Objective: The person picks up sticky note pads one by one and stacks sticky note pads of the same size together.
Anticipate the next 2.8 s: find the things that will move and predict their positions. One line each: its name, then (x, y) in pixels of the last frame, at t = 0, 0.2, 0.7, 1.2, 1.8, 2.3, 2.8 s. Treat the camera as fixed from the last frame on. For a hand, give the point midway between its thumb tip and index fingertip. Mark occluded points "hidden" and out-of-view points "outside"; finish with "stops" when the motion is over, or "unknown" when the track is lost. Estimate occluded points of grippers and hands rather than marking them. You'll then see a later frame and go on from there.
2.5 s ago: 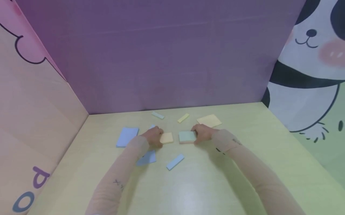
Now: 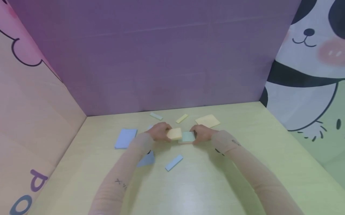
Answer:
small yellow sticky note pad: (174, 134) (176, 134) (180, 134) (184, 133) (187, 134) stops
left hand: (172, 136) (174, 136) (178, 136) (181, 135) (184, 137) stops

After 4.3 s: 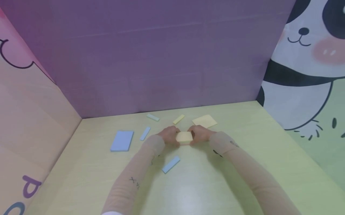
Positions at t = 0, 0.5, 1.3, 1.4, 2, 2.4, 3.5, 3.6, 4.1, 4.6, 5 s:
small blue sticky note pad: hidden (143, 161) (143, 161) (143, 161) (143, 161) (143, 161) (147, 157) (148, 155) (157, 143) (170, 137) (177, 134)
left hand: (180, 140) (173, 134) (145, 154) (143, 159) (141, 163) (141, 162) (146, 158) (148, 155) (157, 144) (168, 138) (175, 136)

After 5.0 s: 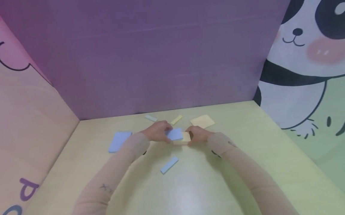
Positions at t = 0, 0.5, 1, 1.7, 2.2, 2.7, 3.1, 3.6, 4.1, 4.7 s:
small blue sticky note pad: (174, 134) (179, 133) (182, 134) stops
left hand: (172, 136) (177, 134) (181, 135) (181, 137) (181, 137) (181, 137) (181, 137) (179, 133) (163, 159) (165, 172)
right hand: (188, 139) (188, 138) (188, 139) (189, 138) (188, 138) (188, 138) (188, 138) (189, 130) (182, 151) (173, 164)

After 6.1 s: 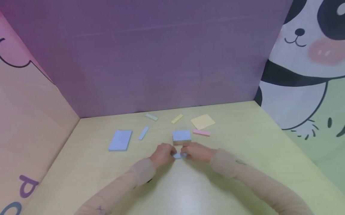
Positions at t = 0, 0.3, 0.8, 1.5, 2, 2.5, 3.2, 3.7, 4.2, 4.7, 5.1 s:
right hand: (185, 156) (187, 156) (188, 155) (191, 153) (202, 126) (199, 133) (204, 135) (204, 130) (205, 139) (204, 140) (200, 139)

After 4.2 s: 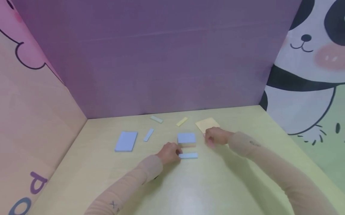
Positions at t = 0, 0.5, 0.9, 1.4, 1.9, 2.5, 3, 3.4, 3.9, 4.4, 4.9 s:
narrow pink sticky note pad: (209, 142) (209, 142) (205, 142) (204, 140) (206, 139) (206, 139) (207, 140) (208, 140) (204, 143) (195, 149) (190, 152)
right hand: (210, 143) (209, 143) (205, 142) (204, 140) (205, 137) (209, 139) (209, 140) (211, 140) (207, 144) (199, 149) (195, 153)

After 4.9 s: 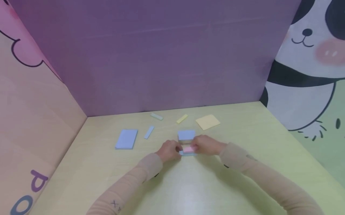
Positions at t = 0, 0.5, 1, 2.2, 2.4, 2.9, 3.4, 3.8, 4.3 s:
left hand: (182, 154) (182, 154) (182, 154) (182, 153) (182, 153) (182, 153) (173, 148) (155, 133) (149, 135)

